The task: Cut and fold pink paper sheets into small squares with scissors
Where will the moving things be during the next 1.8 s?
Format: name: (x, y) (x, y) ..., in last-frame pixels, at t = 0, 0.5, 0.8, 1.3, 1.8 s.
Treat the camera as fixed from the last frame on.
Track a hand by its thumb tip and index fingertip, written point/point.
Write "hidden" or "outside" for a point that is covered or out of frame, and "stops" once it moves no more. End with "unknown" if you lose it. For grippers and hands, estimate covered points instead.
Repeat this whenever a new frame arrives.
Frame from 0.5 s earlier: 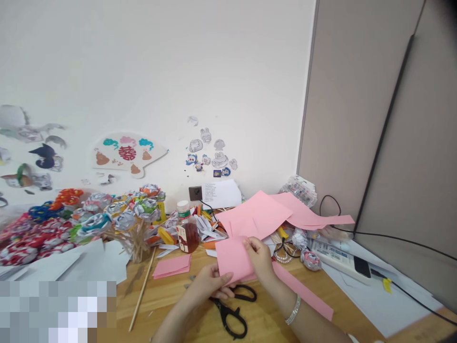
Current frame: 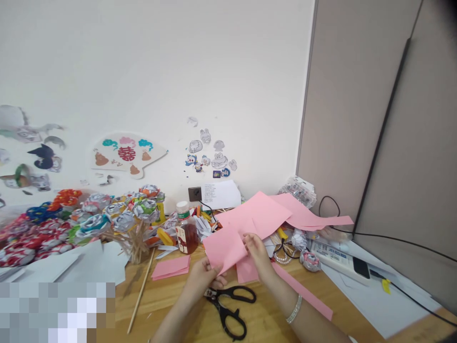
pink paper square: (225, 249) (226, 247) (222, 245) (226, 248) (223, 258)
left hand: (228, 263)/(222, 265) (231, 262)/(226, 267) (226, 259)/(221, 265) (229, 263)/(223, 267) (217, 252)/(220, 258)
right hand: (243, 238)/(241, 243) (225, 261)/(230, 270) (236, 246)/(240, 265) (233, 252)/(235, 264) (232, 256)/(232, 260)

